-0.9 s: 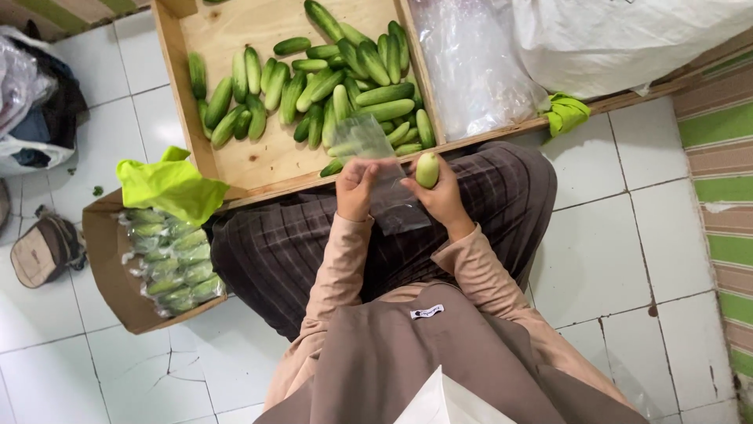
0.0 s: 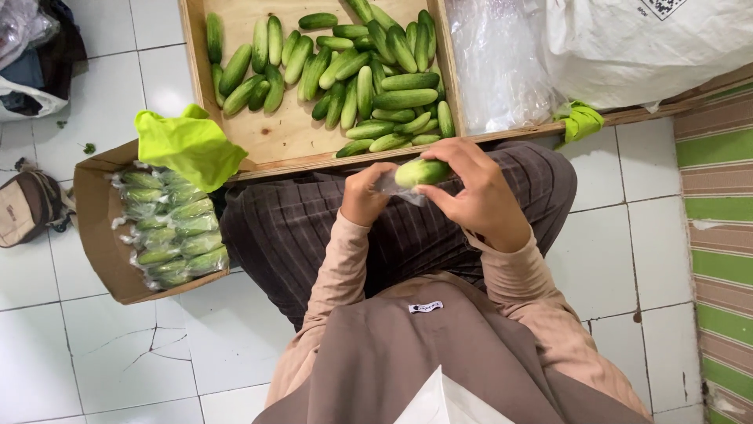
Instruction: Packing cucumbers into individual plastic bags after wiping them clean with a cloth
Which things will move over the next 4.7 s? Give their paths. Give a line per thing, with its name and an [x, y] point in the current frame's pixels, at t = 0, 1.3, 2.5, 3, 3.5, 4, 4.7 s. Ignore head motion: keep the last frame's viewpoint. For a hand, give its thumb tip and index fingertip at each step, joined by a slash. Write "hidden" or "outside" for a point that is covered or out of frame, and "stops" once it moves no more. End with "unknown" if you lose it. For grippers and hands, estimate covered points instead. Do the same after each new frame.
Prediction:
small green cucumber: [424, 172] [397, 216] [401, 236] [409, 247] [403, 248] [413, 250] [373, 249]
small clear plastic bag: [400, 188] [395, 206] [419, 205] [415, 217] [412, 215] [422, 220] [408, 215]
left hand: [402, 178]/[398, 171] [385, 191]/[410, 185] [433, 199]/[422, 209] [401, 179]/[424, 205] [423, 188]/[419, 217] [426, 188]/[430, 208] [417, 208]/[409, 225]
right hand: [414, 186]/[419, 155] [400, 192]/[401, 197] [447, 145]/[434, 153] [413, 165]/[396, 173] [450, 171]/[434, 136] [458, 158]/[448, 180] [441, 209]/[431, 209]

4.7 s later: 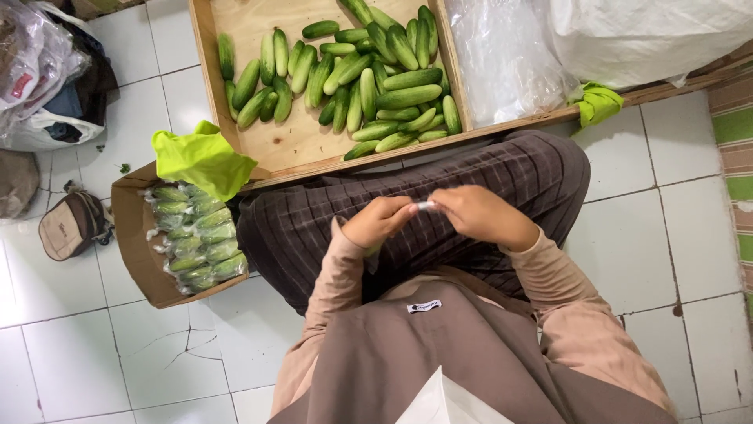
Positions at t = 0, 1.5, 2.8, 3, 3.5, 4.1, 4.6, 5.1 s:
small green cucumber: [373, 249] hidden hidden hidden hidden [415, 203] [413, 216] [414, 213]
small clear plastic bag: [406, 213] [415, 142] [422, 160] [420, 164] [427, 173] [414, 191] [414, 206] [419, 204]
left hand: [415, 206]/[408, 223] [416, 140]/[406, 139] [426, 172]/[421, 163] [424, 171]/[420, 162] [428, 179]/[425, 170] [411, 170]/[410, 165] [414, 181]/[413, 162] [424, 184]/[428, 173]
right hand: [438, 205]/[429, 206] [398, 153]/[393, 154] [433, 160]/[432, 162] [431, 164]/[435, 160] [429, 170]/[424, 158] [414, 179]/[419, 177] [414, 179]/[414, 179] [435, 166]/[435, 170]

